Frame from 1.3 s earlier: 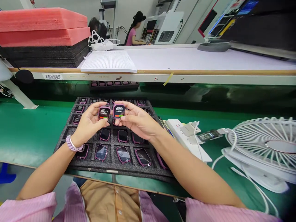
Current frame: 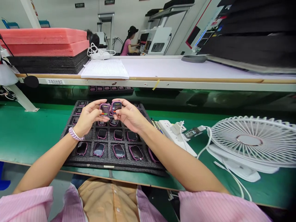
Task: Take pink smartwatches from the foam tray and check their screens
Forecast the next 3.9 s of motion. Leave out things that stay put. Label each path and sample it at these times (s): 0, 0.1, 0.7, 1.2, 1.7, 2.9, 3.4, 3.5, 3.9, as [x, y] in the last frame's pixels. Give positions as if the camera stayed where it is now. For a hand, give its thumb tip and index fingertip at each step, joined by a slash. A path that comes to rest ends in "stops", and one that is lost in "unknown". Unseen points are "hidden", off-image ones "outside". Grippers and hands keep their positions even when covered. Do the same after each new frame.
pink smartwatch: [105, 110] [105, 106] [109, 48] [107, 69] [103, 108] [88, 100] hidden hidden hidden
pink smartwatch: [117, 108] [117, 104] [130, 44] [125, 66] [115, 107] [146, 100] [122, 110] [118, 112] [103, 118]
left hand: [104, 111]/[106, 101] [104, 106]/[106, 95] [112, 64]/[109, 28] [115, 81]/[110, 56] [108, 112]/[105, 100] [97, 106]/[97, 95] unknown
right hand: [115, 111]/[113, 101] [116, 102]/[114, 96] [130, 44]/[124, 29] [123, 77]/[121, 55] [115, 113]/[112, 100] [136, 104]/[130, 96] unknown

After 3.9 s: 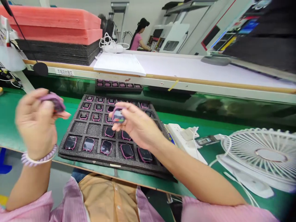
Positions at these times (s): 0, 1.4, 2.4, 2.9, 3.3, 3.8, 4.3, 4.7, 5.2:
pink smartwatch: [110, 131] hidden [110, 111] [109, 111] [110, 111] [110, 112] stops
pink smartwatch: [126, 135] [126, 135] [119, 116] [120, 115] [122, 113] [121, 114] [123, 114] stops
right hand: [121, 112]/[118, 107] [120, 129]/[130, 128] [119, 115]/[114, 110] [121, 116]/[116, 110] [124, 114]/[118, 108] [123, 115]/[116, 109] [124, 116]/[118, 109] [125, 117]/[119, 109] [125, 116]/[121, 107]

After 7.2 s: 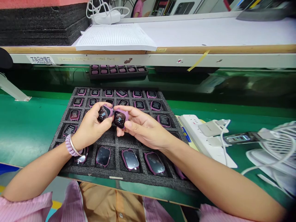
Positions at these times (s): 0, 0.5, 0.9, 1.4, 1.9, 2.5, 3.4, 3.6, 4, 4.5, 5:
pink smartwatch: [105, 113] [107, 111] [109, 112] [111, 113] [111, 114] [111, 113] [112, 114] [112, 115] [113, 115] [112, 114] [112, 108]
pink smartwatch: [120, 118] [124, 113] [125, 113] [126, 114] [126, 113] [128, 112] [127, 113] [127, 113] [128, 113] [127, 113] [140, 111]
left hand: [112, 117]/[111, 106] [109, 110]/[109, 100] [114, 114]/[110, 103] [115, 117]/[111, 106] [116, 115]/[111, 107] [115, 114]/[111, 106] [113, 115]/[113, 106] [113, 117]/[113, 107] [114, 118]/[114, 107] [116, 116]/[114, 105] [119, 115]/[115, 95]
right hand: [123, 122]/[114, 109] [123, 113]/[118, 105] [124, 118]/[119, 105] [122, 116]/[119, 106] [126, 121]/[120, 105] [126, 114]/[122, 105] [126, 119]/[121, 105] [125, 117]/[121, 106] [125, 119]/[122, 106] [125, 118]/[121, 104] [141, 130]/[134, 96]

